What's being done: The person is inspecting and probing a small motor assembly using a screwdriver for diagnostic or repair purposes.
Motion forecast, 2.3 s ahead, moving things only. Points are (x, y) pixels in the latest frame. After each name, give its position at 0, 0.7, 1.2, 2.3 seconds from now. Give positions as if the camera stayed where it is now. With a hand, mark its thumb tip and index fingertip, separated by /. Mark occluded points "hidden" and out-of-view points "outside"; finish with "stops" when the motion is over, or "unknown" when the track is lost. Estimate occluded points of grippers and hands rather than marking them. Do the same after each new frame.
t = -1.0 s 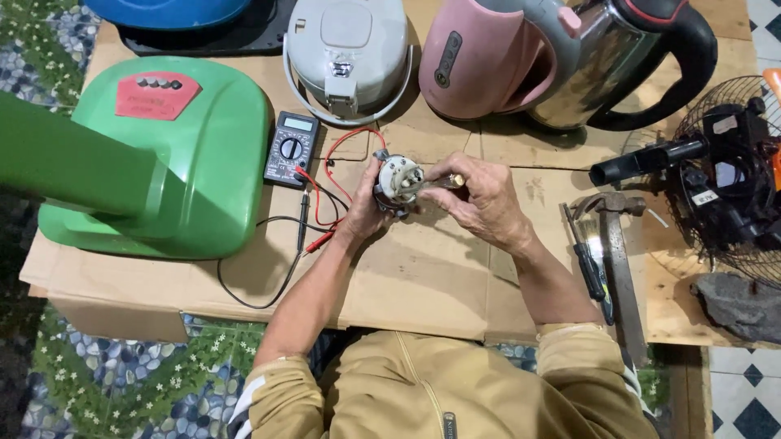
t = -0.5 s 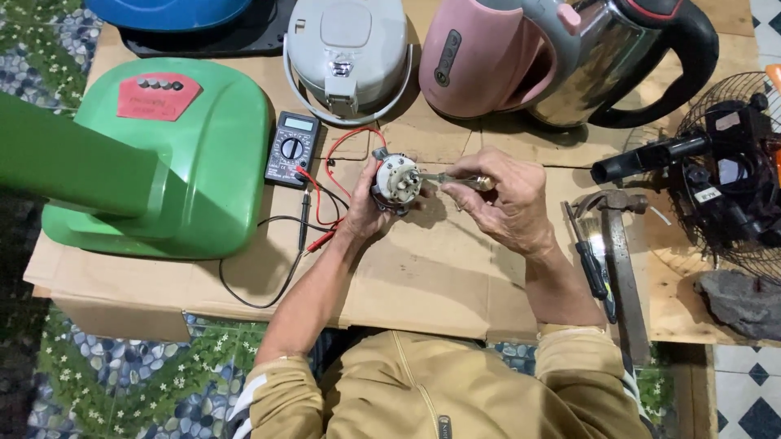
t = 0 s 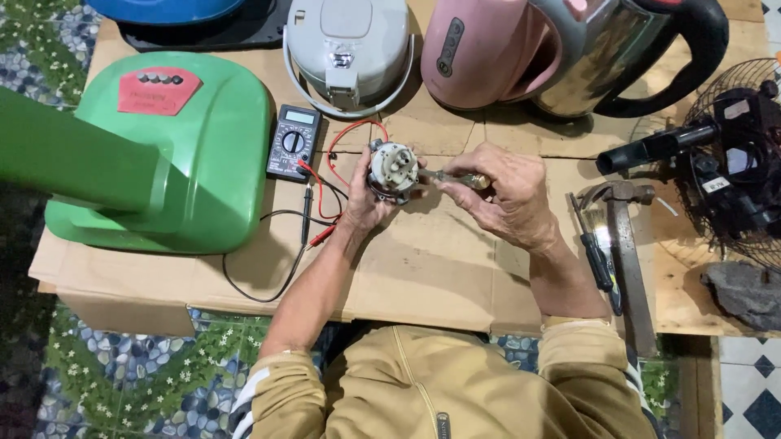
screwdriver with amber handle: (460, 179) (451, 175) (484, 166) (442, 224)
right hand: (438, 179)/(442, 171) (436, 178)/(438, 168) (463, 168)/(467, 157) (446, 249)/(439, 241)

